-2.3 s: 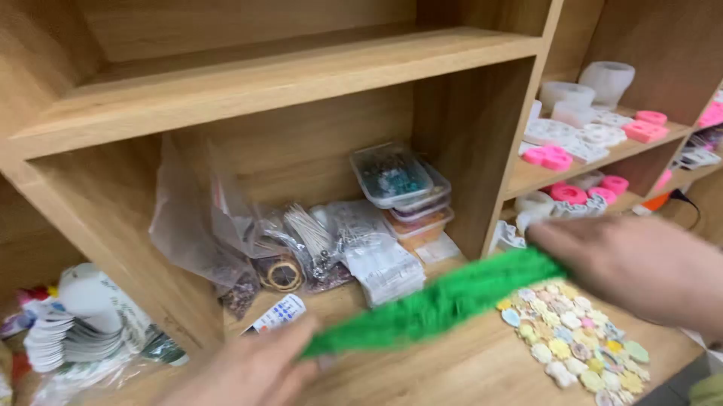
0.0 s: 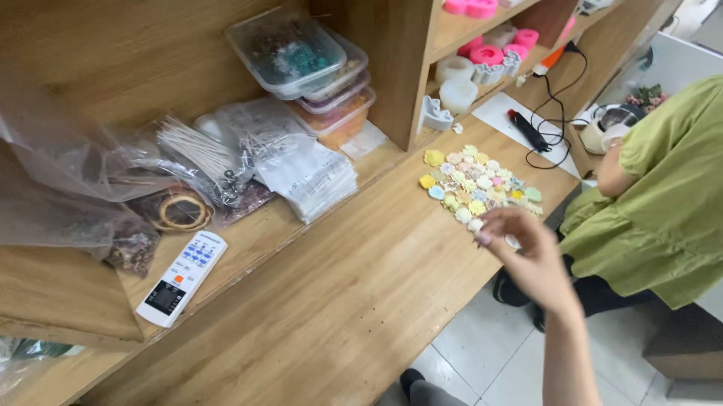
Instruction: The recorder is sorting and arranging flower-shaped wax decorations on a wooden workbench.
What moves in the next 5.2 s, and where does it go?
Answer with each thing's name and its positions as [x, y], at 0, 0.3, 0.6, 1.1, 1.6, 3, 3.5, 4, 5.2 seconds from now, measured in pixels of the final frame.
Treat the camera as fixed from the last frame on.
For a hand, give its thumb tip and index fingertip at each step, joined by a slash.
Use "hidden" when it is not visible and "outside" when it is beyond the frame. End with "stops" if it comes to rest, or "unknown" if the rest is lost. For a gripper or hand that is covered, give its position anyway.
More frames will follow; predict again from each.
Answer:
yellow cupped wax flower: [427, 180] [427, 180] [427, 180] [427, 180] [422, 171] [228, 339] stops
light blue wax heart: [436, 193] [436, 193] [436, 193] [436, 193] [436, 193] [436, 193] [436, 193] [436, 193] [453, 145]
right hand: [463, 229]/[462, 208] [464, 350]/[458, 341] [460, 270]/[458, 260] [439, 174]/[436, 154] [423, 180]/[422, 160] [226, 352]/[218, 322] [234, 349]/[225, 314] [412, 273]/[404, 255] [436, 183]/[432, 165]

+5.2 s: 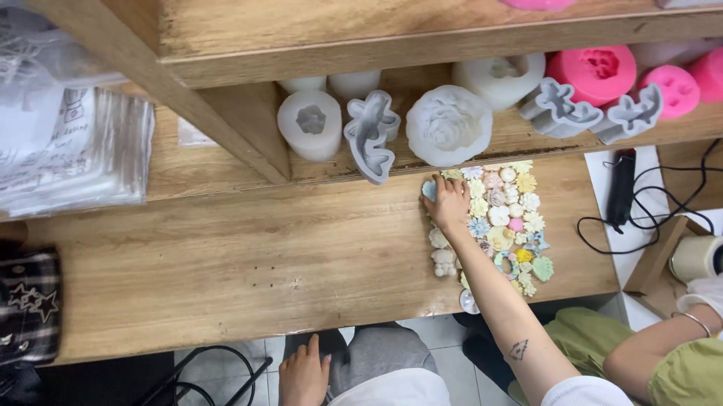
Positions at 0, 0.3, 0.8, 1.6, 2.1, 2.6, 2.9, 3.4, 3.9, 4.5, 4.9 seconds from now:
light blue wax heart: [429, 191] [428, 189] [240, 254] [108, 227] [105, 223] [115, 236] stops
pale green wax figure: [428, 218] [428, 218] [428, 218] [428, 218] [428, 218] [428, 218] [428, 218] [428, 218] [428, 218] [445, 233] [443, 231]
round white wax flower: [438, 238] [438, 238] [438, 238] [438, 238] [438, 238] [438, 238] [438, 238] [438, 238] [438, 238] [445, 253] [444, 253]
left hand: [329, 358]/[314, 335] [327, 349]/[312, 328] [254, 331]/[237, 312] [176, 391]/[164, 373] [164, 388]/[156, 369] [167, 394]/[159, 375] [163, 379]/[161, 357] [241, 349]/[247, 323] [368, 293]/[366, 267] [439, 245]/[439, 217] [437, 243]/[439, 215]
right hand: [423, 199]/[435, 176] [419, 197]/[434, 173] [239, 263]/[247, 229] [104, 231]/[110, 200] [106, 238]/[108, 205] [108, 245]/[120, 213] [175, 279]/[176, 253] [347, 302]/[367, 293] [422, 278]/[449, 265] [433, 264]/[453, 246] [434, 262]/[453, 247]

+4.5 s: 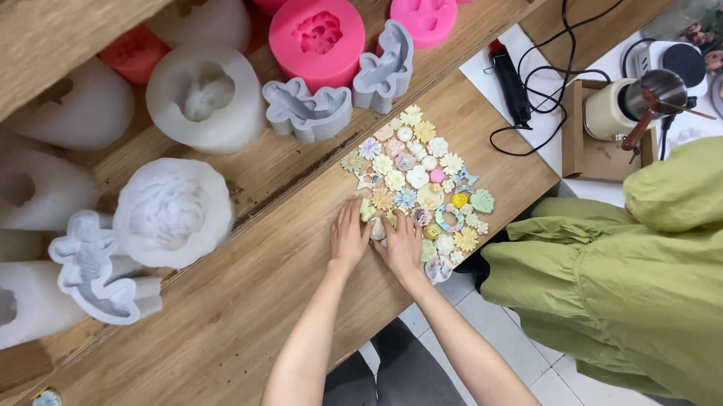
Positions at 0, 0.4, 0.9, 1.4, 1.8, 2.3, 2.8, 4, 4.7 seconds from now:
pale green wax figure: [367, 210] [367, 209] [357, 215] [229, 374] outside outside outside [104, 402] [104, 402]
round white wax flower: [377, 229] [377, 230] [388, 235] [288, 328] [203, 394] outside outside outside outside
left hand: [372, 223]/[356, 197] [371, 221]/[358, 194] [359, 224]/[349, 201] [219, 386]/[230, 361] outside outside outside outside outside
right hand: [375, 244]/[383, 217] [375, 242]/[384, 218] [382, 251]/[397, 227] [283, 348]/[292, 316] outside/[200, 390] outside outside outside outside

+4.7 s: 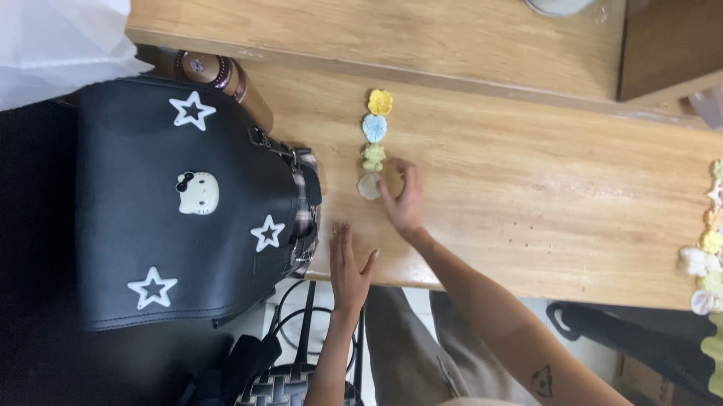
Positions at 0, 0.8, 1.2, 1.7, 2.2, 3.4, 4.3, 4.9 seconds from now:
yellow cupped wax flower: [380, 103] [379, 115] [377, 114] [374, 116] [399, 125] stops
round white wax flower: [369, 186] hidden hidden hidden [389, 202] stops
white wax bear: [695, 262] [695, 262] [695, 262] [695, 262] [695, 262] [695, 262] [700, 272] [635, 287]
left hand: [377, 251]/[347, 224] [402, 174]/[389, 143] [397, 172]/[389, 144] [397, 174]/[388, 144] [383, 219]/[345, 194] [577, 284]/[565, 252] [652, 329]/[656, 297] [585, 290]/[565, 272]
right hand: [381, 179]/[395, 158] [385, 118]/[379, 93] [384, 119]/[378, 93] [381, 120]/[377, 95] [432, 153]/[441, 130] [708, 338]/outside [688, 278]/[696, 252] [618, 299]/[639, 262]

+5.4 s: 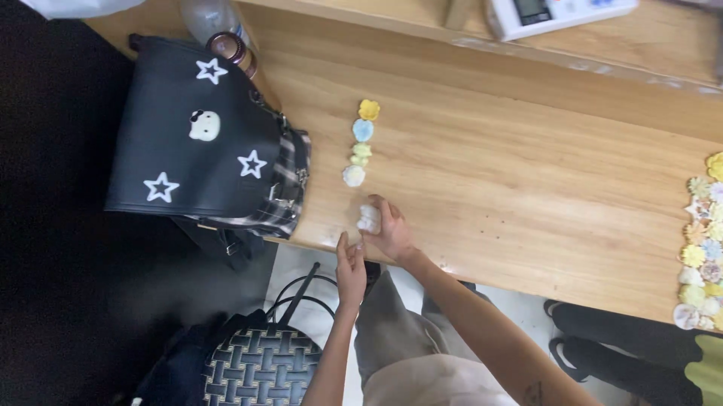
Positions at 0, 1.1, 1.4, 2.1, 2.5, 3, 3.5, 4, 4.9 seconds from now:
white wax bear: [368, 219] [339, 198] [338, 198] [363, 190] stops
olive green wax daisy: [698, 186] [698, 186] [698, 186] [698, 186] [698, 186] [698, 186] [695, 188] [683, 170] [439, 124]
left hand: [363, 249]/[346, 235] [349, 218]/[329, 200] [350, 220]/[329, 200] [371, 239]/[341, 227] [517, 253]/[503, 230] [664, 288]/[655, 258] [628, 290]/[610, 264] [609, 280]/[595, 258] [460, 249]/[452, 233]
right hand: [364, 234]/[372, 198] [342, 214]/[357, 181] [344, 216]/[358, 181] [540, 283]/[577, 272] [684, 295]/[716, 289] outside [689, 189]/[712, 186] [678, 169]/[698, 163] [439, 130]/[454, 112]

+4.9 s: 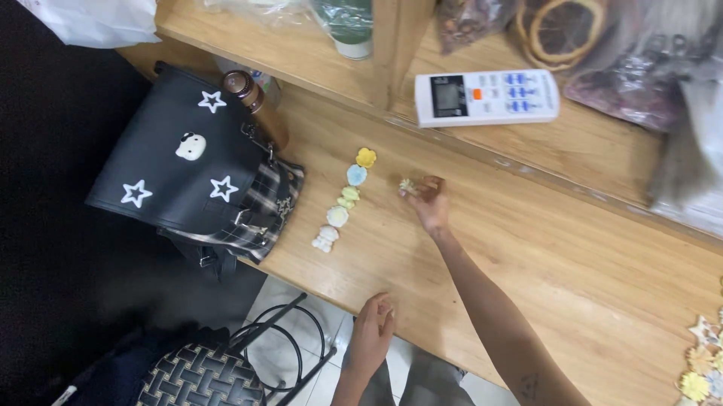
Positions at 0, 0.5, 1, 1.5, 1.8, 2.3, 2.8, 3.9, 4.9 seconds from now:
olive green wax daisy: [407, 187] [385, 170] [386, 166] [377, 168] stops
white patterned wax star: [704, 330] [704, 330] [704, 330] [704, 330] [704, 330] [704, 330] [704, 330] [479, 272] [370, 194]
peach wax flower: [699, 359] [699, 359] [699, 359] [699, 359] [699, 359] [699, 359] [675, 362] [566, 315] [457, 303]
left hand: [393, 314]/[389, 296] [358, 347]/[354, 326] [365, 353]/[359, 332] [389, 355]/[389, 332] [472, 371]/[475, 349] outside/[564, 388] [652, 348]/[672, 322] [472, 282]/[465, 262] [373, 206]/[358, 187]
right hand: [405, 193]/[423, 179] [378, 176]/[391, 157] [375, 175]/[391, 155] [447, 288]/[459, 280] [571, 368]/[588, 361] [692, 375]/outside [674, 374]/[710, 359] [566, 322]/[590, 309] [448, 305]/[473, 293]

